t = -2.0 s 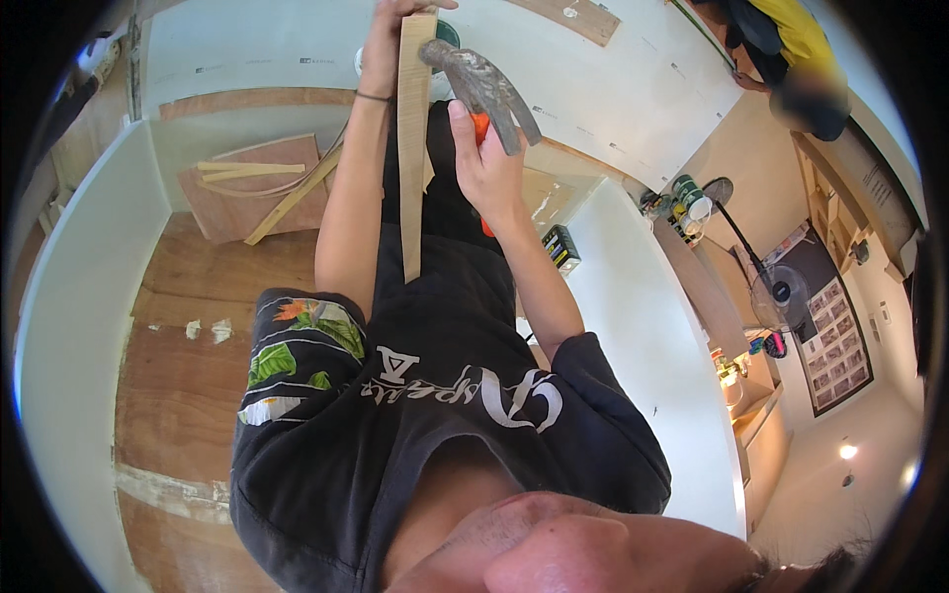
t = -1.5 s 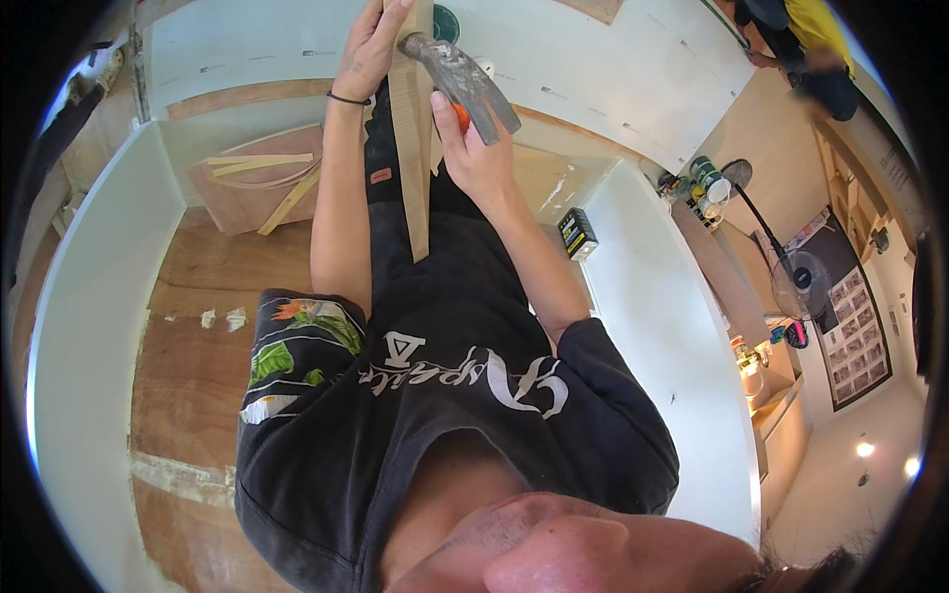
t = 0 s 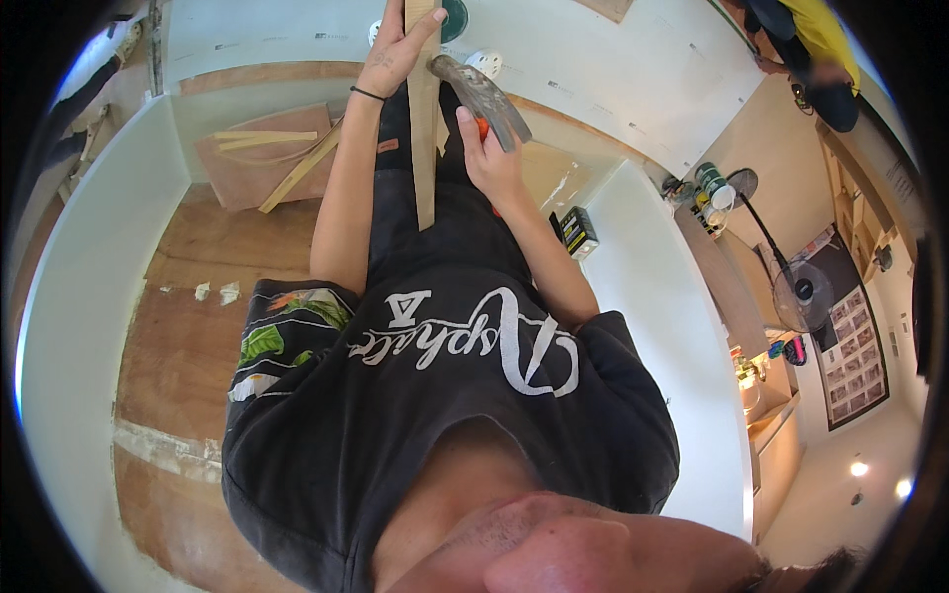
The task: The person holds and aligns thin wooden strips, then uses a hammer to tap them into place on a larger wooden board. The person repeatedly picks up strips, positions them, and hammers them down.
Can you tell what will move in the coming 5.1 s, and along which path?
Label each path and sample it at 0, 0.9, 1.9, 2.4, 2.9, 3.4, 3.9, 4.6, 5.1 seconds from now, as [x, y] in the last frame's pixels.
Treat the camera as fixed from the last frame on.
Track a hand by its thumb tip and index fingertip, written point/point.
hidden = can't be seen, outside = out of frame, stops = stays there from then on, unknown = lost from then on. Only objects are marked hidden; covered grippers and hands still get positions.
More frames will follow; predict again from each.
claw hammer with orange handle: [480, 120] [461, 134] [478, 171] [475, 166] [475, 149] [468, 143] [470, 165] [473, 192] [470, 185]
wooden board with thin edge strip: [423, 74] [429, 68] [428, 100] [425, 116] [423, 107] [425, 115] [423, 117] stops
left hand: [437, 6]/outside [429, 16]/outside [433, 23]/outside [440, 11]/outside [437, 9]/outside [448, 13]/outside [451, 15]/outside [435, 63]/[407, 24] [444, 60]/[419, 25]
right hand: [461, 110]/[463, 91] [437, 126]/[439, 111] [459, 168]/[464, 144] [455, 165]/[459, 142] [452, 149]/[455, 131] [448, 138]/[457, 115] [451, 165]/[454, 142] [455, 187]/[459, 165] [452, 182]/[455, 161]

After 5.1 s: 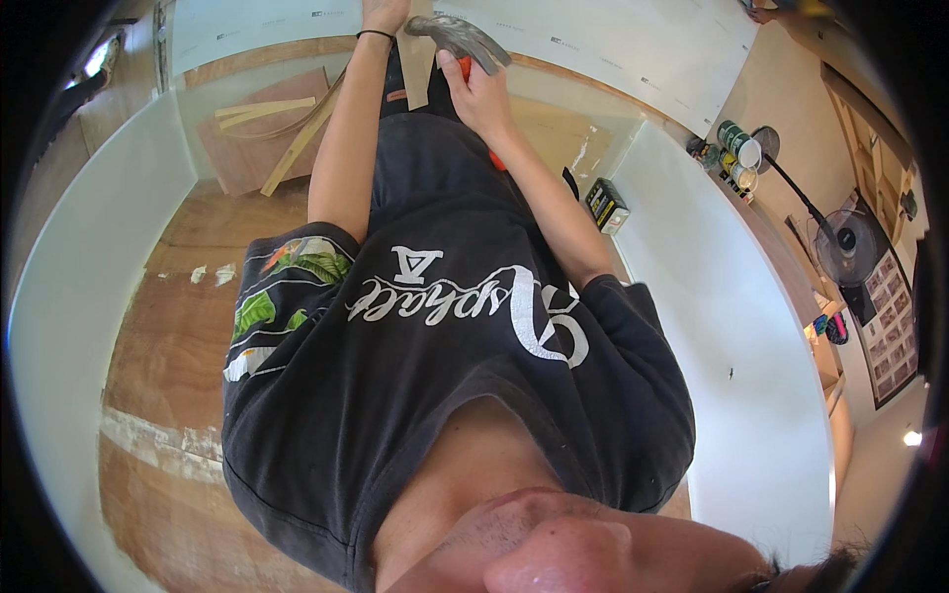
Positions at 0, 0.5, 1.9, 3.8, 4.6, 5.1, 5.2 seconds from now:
claw hammer with orange handle: [464, 61] [467, 74] [474, 98] [476, 127] [472, 95] [498, 76] [486, 73]
wooden board with thin edge strip: [415, 33] [416, 28] [418, 34] [411, 27] [415, 19] [413, 7] [409, 7]
left hand: outside outside [421, 4]/outside [416, 1]/outside [414, 2]/outside [397, 0]/outside outside
right hand: [441, 52]/[444, 41] [445, 71]/[445, 53] [452, 99]/[453, 85] [451, 128]/[453, 104] [451, 99]/[451, 81] [479, 75]/[488, 85] [467, 70]/[474, 72]

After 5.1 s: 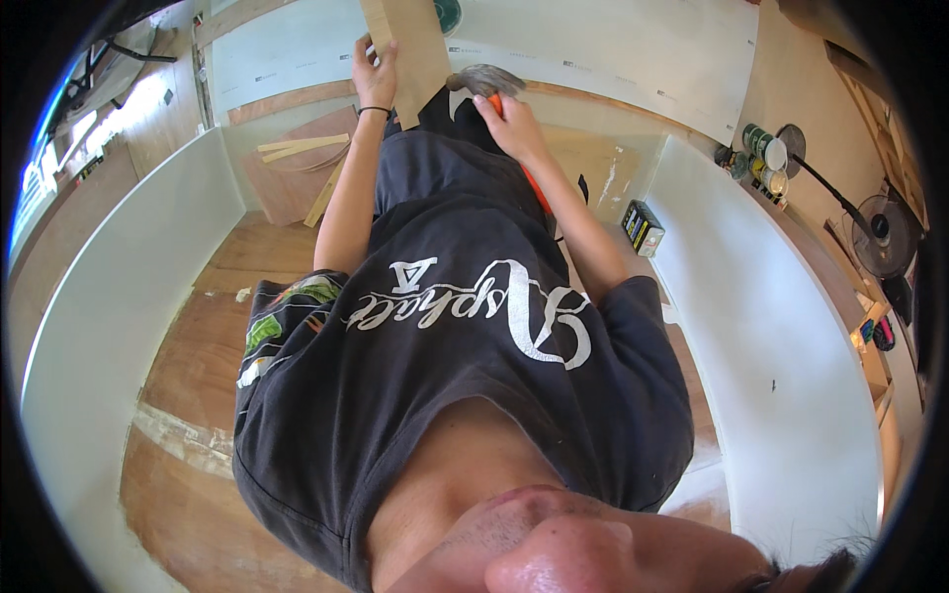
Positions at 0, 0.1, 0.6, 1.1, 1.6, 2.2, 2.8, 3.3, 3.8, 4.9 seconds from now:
claw hammer with orange handle: [494, 98] [480, 96] [447, 37] [433, 31] [458, 21] [437, 10] outside outside outside outside
wooden board with thin edge strip: [411, 44] [407, 45] [407, 43] [397, 35] [392, 32] [383, 24] [373, 20] [369, 5] outside outside
left hand: [395, 40]/[379, 33] [389, 40]/[379, 30] [412, 39]/[388, 21] [419, 49]/[392, 27] [406, 42]/[380, 25] [395, 23]/[373, 4] [389, 25]/[371, 9] outside outside outside
right hand: [474, 99]/[487, 108] [461, 95]/[471, 97] [419, 36]/[430, 30] [402, 28]/[417, 27] [431, 17]/[441, 23] [409, 9]/[419, 16] outside/[416, 2] outside outside outside

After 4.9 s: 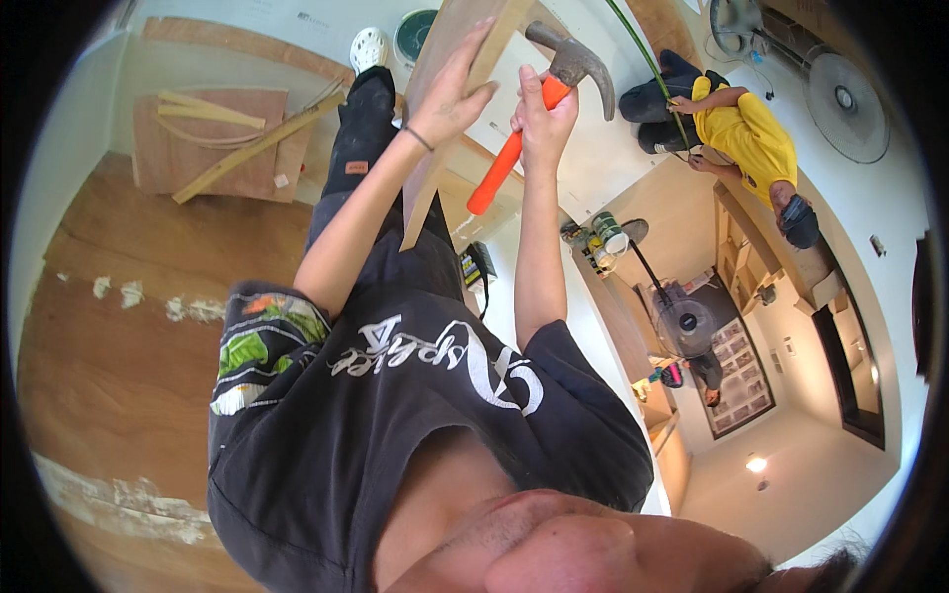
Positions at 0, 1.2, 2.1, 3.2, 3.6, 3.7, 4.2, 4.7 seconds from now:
claw hammer with orange handle: [550, 93] [515, 121] [457, 231] [439, 229] [439, 229] [444, 226] [452, 213] [449, 211]
wooden board with thin edge strip: [463, 74] [426, 123] [392, 116] [412, 99] [410, 92] [412, 93] [419, 95] [423, 87]
left hand: [494, 82]/[491, 22] [449, 177]/[428, 135] [425, 72]/[415, 30] [421, 77]/[403, 34] [424, 79]/[407, 38] [429, 75]/[405, 36] [442, 65]/[423, 22] [436, 75]/[421, 46]
right hand: [523, 71]/[536, 75] [493, 96]/[508, 90] [452, 225]/[458, 208] [425, 233]/[429, 220] [425, 235]/[429, 222] [426, 230]/[431, 211] [438, 214]/[435, 210] [435, 212]/[434, 203]

